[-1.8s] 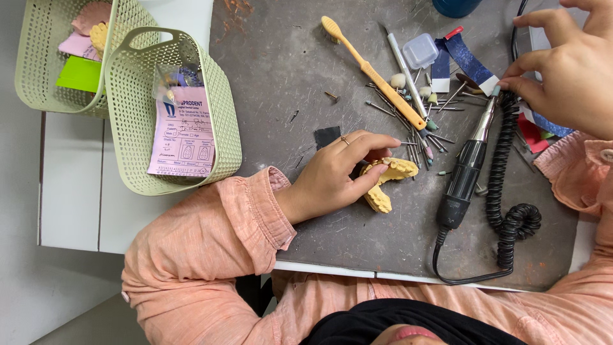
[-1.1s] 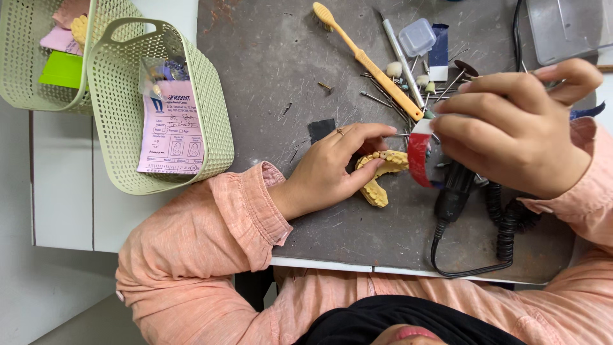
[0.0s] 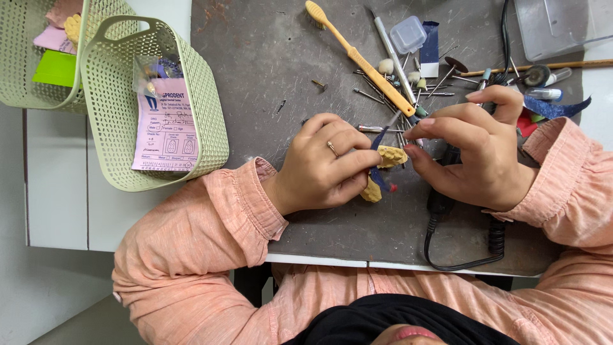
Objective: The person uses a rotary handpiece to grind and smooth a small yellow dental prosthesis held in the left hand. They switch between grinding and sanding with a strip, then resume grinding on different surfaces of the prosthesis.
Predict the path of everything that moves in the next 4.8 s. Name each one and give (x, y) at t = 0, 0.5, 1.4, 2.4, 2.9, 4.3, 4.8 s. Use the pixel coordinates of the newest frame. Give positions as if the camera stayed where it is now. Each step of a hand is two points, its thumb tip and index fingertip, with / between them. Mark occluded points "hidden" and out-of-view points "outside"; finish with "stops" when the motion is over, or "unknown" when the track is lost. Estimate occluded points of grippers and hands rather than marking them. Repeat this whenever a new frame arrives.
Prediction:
red and blue paper strip: (375, 165) (365, 150) (369, 156) (371, 145) (369, 142) (378, 144) (343, 113)
left hand: (367, 167)/(375, 156) (347, 156)/(367, 144) (360, 164)/(365, 151) (367, 158)/(376, 107) (355, 158)/(366, 93) (361, 164)/(361, 159) (340, 134)/(357, 99)
right hand: (410, 146)/(416, 125) (380, 163)/(383, 148) (382, 162)/(385, 151) (384, 161)/(379, 151) (386, 165)/(374, 151) (387, 166)/(383, 150) (379, 166)/(379, 147)

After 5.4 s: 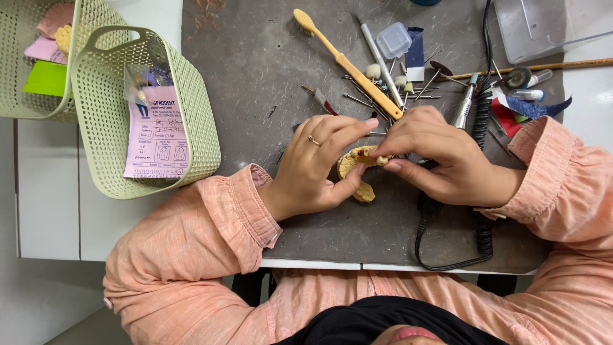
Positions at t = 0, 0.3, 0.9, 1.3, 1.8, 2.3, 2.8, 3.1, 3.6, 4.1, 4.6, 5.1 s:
small ivory tooth crown: (381, 161) (381, 172) (377, 168) (364, 149) (356, 151) (349, 155) (351, 151) (353, 146) (356, 147) stops
black corded rotary handpiece: (446, 161) (446, 161) (446, 161) (446, 161) (437, 173) (487, 192) (481, 187) (473, 195) (470, 177) (467, 180) stops
left hand: (361, 166)/(369, 123) (371, 182)/(378, 158) (369, 174)/(380, 158) (360, 159)/(356, 146) (351, 161)/(348, 146) (347, 166)/(340, 150) (346, 160)/(347, 142) (349, 158)/(351, 137) (351, 158)/(344, 110) (354, 162)/(325, 82) (355, 162)/(332, 91) (354, 162)/(332, 91)
right hand: (386, 166)/(380, 154) (388, 174)/(380, 168) (386, 170)/(379, 161) (442, 123)/(433, 104) (455, 128)/(451, 126) (429, 142)/(453, 125) (414, 166)/(405, 135) (402, 172)/(400, 149) (409, 162)/(412, 141) (404, 163)/(411, 142) (403, 161)/(407, 142) (401, 163)/(405, 144)

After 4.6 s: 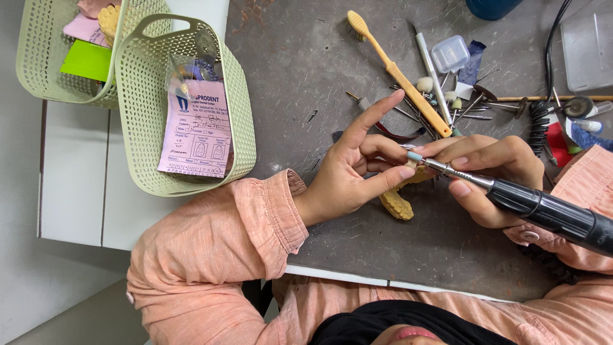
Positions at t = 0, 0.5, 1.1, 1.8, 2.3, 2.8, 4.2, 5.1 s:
black corded rotary handpiece: (531, 203) (529, 205) (530, 207) (534, 207) (531, 207) (531, 204) (527, 212) (525, 215)
right hand: (456, 179)/(464, 160) (455, 181)/(462, 162) (453, 183)/(462, 164) (455, 184)/(464, 165) (454, 186)/(460, 167) (458, 182)/(466, 161) (454, 189)/(465, 168) (453, 192)/(466, 168)

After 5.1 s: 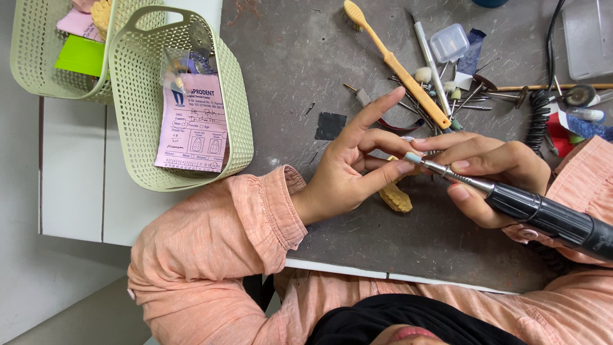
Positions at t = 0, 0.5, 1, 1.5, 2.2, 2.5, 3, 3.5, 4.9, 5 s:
yellow dental arch model: (393, 184) (393, 184) (393, 184) (393, 184) (393, 184) (393, 184) (393, 184) (393, 184) (405, 176) (406, 175)
small ivory tooth crown: (409, 161) (410, 159) (411, 157) (409, 156) (403, 146) hidden hidden hidden hidden hidden
black corded rotary handpiece: (527, 206) (529, 200) (534, 198) (525, 205) (543, 187) (549, 162) (466, 187) (455, 185) stops
left hand: (403, 170)/(392, 97) (404, 169)/(392, 99) (405, 169)/(393, 98) (404, 169)/(392, 99) (401, 158)/(410, 132) (398, 151)/(406, 137) (407, 160)/(408, 145) (413, 163)/(406, 150) (403, 162)/(422, 127) (404, 162)/(424, 128)
right hand: (452, 184)/(466, 159) (452, 183)/(462, 161) (462, 173)/(474, 151) (452, 185)/(464, 160) (474, 151)/(497, 129) (475, 126)/(510, 100) (493, 142)/(496, 154) (490, 160)/(481, 137) (480, 162)/(466, 135) (481, 162)/(468, 135)

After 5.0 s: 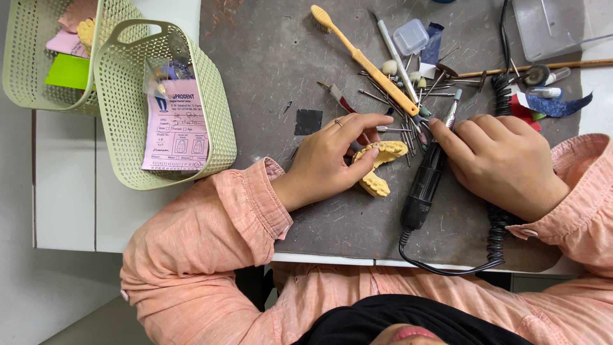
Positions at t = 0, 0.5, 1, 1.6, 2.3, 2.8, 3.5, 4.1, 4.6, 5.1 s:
yellow dental arch model: (373, 160) (372, 159) (379, 156) (397, 164) (372, 164) (368, 184) (364, 177) (363, 177) (363, 176) (368, 157)
small ivory tooth crown: hidden hidden hidden (400, 168) (376, 182) (374, 210) (369, 205) (370, 203) (369, 202) (381, 169)
left hand: (376, 151)/(390, 117) (375, 155)/(388, 123) (382, 165)/(383, 114) (396, 178)/(390, 117) (380, 197)/(355, 150) (373, 197)/(352, 211) (369, 201)/(354, 208) (372, 199)/(350, 204) (371, 203)/(347, 199) (381, 185)/(367, 151)
right hand: (450, 146)/(435, 122) (450, 143)/(432, 119) (488, 119)/(469, 106) (486, 112)/(469, 99) (473, 134)/(454, 126) stops

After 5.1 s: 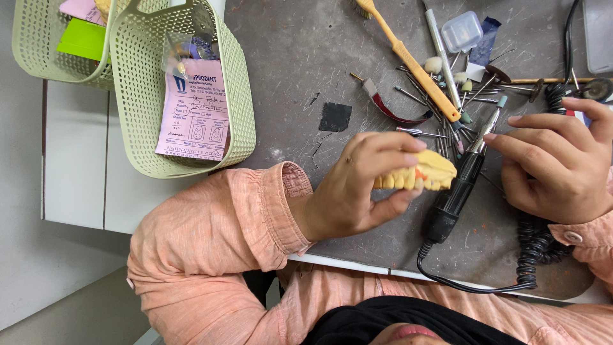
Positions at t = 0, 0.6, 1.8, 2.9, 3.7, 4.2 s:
yellow dental arch model: (412, 172) (392, 152) (417, 153) (411, 171) (407, 177) (394, 173)
small ivory tooth crown: (420, 184) hidden (475, 119) (464, 131) (463, 133) hidden
left hand: (416, 199)/(408, 163) (401, 149)/(406, 128) (407, 159)/(413, 139) (403, 187)/(411, 158) (400, 178)/(404, 157) (386, 153)/(392, 140)
right hand: (513, 149)/(493, 139) (413, 147)/(418, 128) (474, 121)/(481, 110) (469, 129)/(471, 120) (471, 132)/(471, 123) (436, 191)/(443, 181)

